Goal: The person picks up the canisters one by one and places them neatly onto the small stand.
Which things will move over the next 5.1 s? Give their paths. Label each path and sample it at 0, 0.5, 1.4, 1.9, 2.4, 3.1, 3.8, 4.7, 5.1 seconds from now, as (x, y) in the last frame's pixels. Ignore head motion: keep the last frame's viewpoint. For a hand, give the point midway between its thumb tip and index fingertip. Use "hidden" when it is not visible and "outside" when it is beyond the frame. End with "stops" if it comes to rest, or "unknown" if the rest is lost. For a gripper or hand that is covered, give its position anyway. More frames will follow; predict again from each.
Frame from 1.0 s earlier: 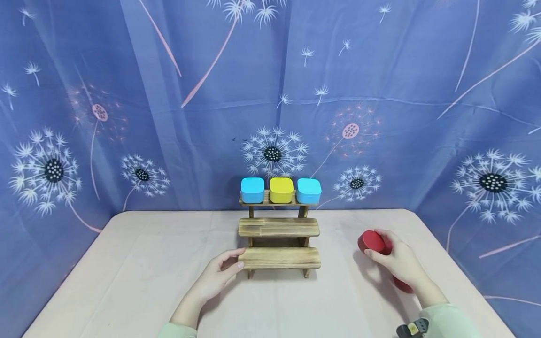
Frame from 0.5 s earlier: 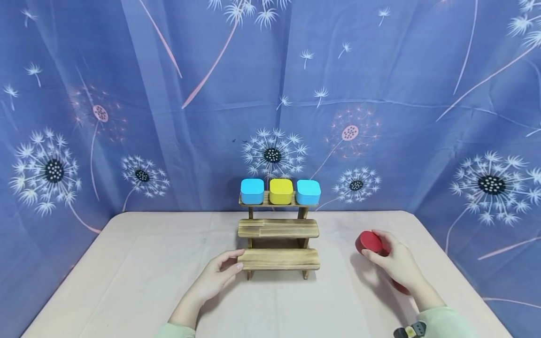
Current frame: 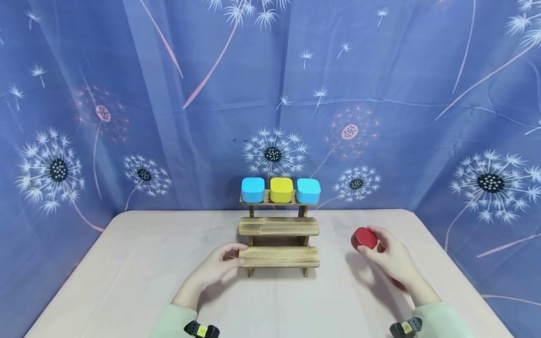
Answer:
round red canister: (364, 240) (356, 240) (343, 234) (338, 233) (335, 232) (330, 232) (321, 232) (307, 231) (301, 230)
right hand: (366, 236) (358, 236) (344, 231) (340, 230) (337, 229) (331, 229) (323, 228) (308, 227) (303, 226)

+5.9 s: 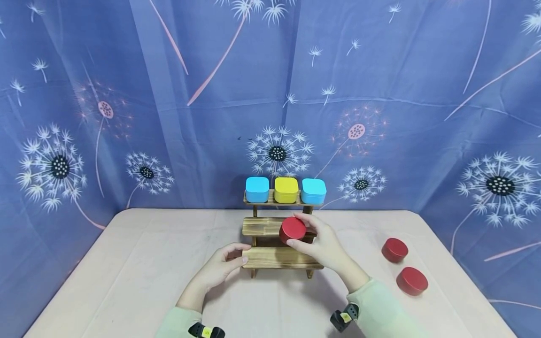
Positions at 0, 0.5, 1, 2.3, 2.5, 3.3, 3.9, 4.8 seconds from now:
round red canister: (292, 230) (285, 229) (280, 229) (270, 226) stops
right hand: (293, 227) (286, 226) (280, 225) (270, 223) (271, 225) (273, 223) (276, 227) (304, 239)

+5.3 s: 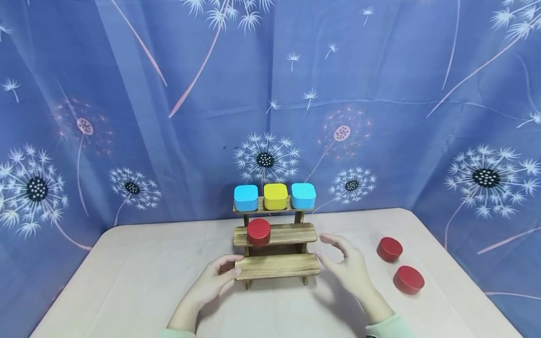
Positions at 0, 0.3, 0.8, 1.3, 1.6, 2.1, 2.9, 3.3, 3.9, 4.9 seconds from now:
right hand: (321, 244) (334, 244) (353, 246) (370, 251) (379, 251) (393, 250) (411, 255) (409, 257) (405, 263) (406, 274)

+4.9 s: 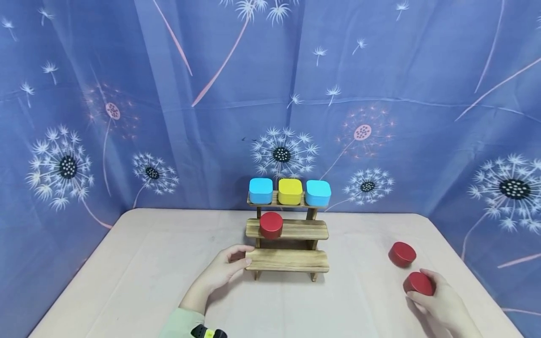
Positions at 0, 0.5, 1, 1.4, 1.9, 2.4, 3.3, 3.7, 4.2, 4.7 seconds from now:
round red canister: (418, 285) (412, 282) (402, 274) (396, 269) (388, 259) (381, 254) (369, 246) (363, 243) (350, 237) (337, 233)
right hand: (418, 280) (411, 276) (400, 269) (394, 262) (387, 255) (380, 249) (367, 242) (361, 238) (349, 233) (337, 229)

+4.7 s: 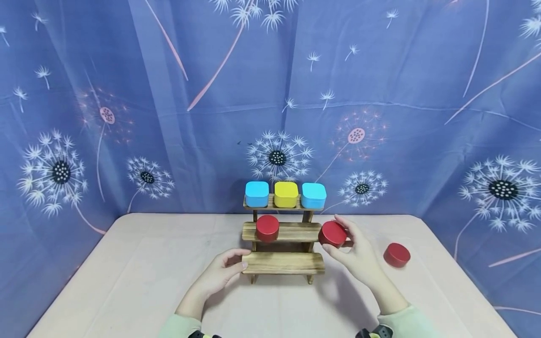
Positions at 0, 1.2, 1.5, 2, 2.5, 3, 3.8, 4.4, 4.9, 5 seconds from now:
round red canister: (332, 235) (315, 230) (311, 229) (307, 229) (304, 229) stops
right hand: (332, 231) (317, 229) (313, 228) (310, 227) (307, 229) (305, 226) (313, 230) (326, 233) (334, 235) (335, 236)

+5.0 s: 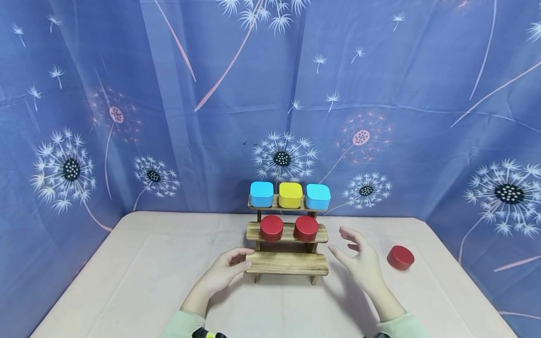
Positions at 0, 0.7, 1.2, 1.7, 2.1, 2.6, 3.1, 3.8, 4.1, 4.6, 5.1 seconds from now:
right hand: (339, 237) (346, 240) (353, 243) (358, 245) (362, 246) (371, 246) (385, 244) (399, 241) (406, 241) (412, 243) (409, 246)

